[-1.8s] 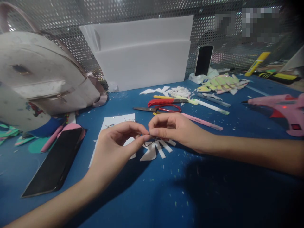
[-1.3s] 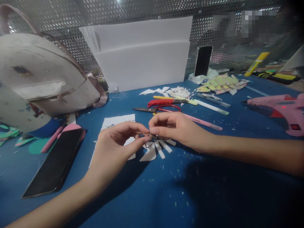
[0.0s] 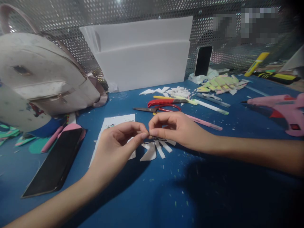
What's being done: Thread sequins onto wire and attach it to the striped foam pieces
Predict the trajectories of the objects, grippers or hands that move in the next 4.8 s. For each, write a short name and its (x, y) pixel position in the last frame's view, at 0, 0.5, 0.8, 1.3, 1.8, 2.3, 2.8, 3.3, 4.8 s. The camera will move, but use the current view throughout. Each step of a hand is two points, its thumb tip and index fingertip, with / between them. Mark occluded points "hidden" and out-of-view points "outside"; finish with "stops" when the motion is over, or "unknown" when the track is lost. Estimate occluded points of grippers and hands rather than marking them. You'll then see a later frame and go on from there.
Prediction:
right hand: (150, 134)/(153, 136) (150, 134)/(153, 136) (151, 134)/(153, 135) (150, 135)/(152, 136) (150, 135)/(151, 136) (149, 134)/(153, 136) (148, 132)/(153, 134) (150, 128)/(153, 132) (149, 127)/(153, 131)

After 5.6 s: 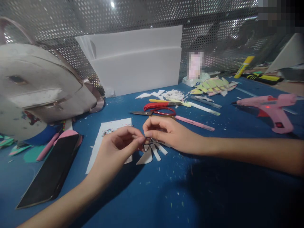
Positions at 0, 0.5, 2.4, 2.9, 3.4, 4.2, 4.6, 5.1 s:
pink hot glue gun: (267, 106) (267, 106) (267, 106) (274, 107) (286, 109) (188, 116) (190, 118) (189, 125)
left hand: (146, 138)/(144, 139) (145, 137)/(144, 138) (145, 140)/(144, 140) (145, 139)/(143, 140) (147, 140)/(144, 139) (145, 141)/(142, 127) stops
right hand: (144, 135)/(147, 137) (144, 134)/(145, 135) (273, 111)/(269, 103) unknown

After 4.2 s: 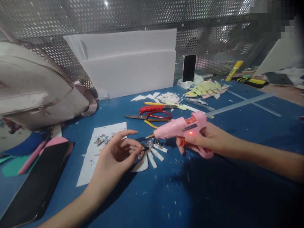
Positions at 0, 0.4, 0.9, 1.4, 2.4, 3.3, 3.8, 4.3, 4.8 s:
pink hot glue gun: (185, 129) (187, 130) (185, 136) stops
right hand: (181, 138)/(179, 147) (182, 140)/(179, 147) (182, 147)/(178, 154) (178, 143)/(181, 156) (176, 141)/(184, 155) (177, 141)/(184, 156) (177, 141)/(183, 155) stops

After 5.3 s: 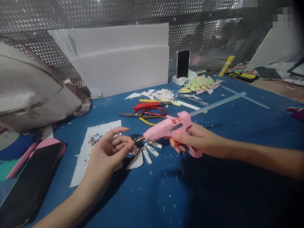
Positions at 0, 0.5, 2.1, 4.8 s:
pink hot glue gun: (173, 129) (173, 130) (183, 110) (220, 111)
left hand: (136, 143)/(128, 130) (135, 142)/(129, 130) (130, 140)/(124, 129) (134, 151)/(127, 134)
right hand: (169, 135)/(176, 150) (169, 136)/(175, 152) (178, 112)/(179, 126) (137, 167)/(130, 176)

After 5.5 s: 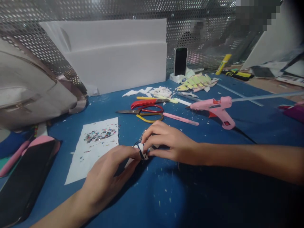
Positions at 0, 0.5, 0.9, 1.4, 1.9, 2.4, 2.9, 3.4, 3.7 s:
thin black wire loop: (141, 151) (141, 151) (140, 149) (140, 147) stops
left hand: (134, 157)/(139, 158) (136, 157)/(137, 142) (137, 153)/(135, 135) (135, 150)/(138, 151) (135, 150)/(137, 152) (137, 150)/(139, 148) (140, 148)/(141, 151) stops
right hand: (149, 153)/(146, 155) (148, 154)/(147, 155) (148, 151)/(147, 151) (149, 148)/(147, 149) (148, 146)/(148, 147) (148, 145)/(148, 147) (148, 147)/(146, 148) (147, 147)/(147, 147) (148, 146)/(147, 145)

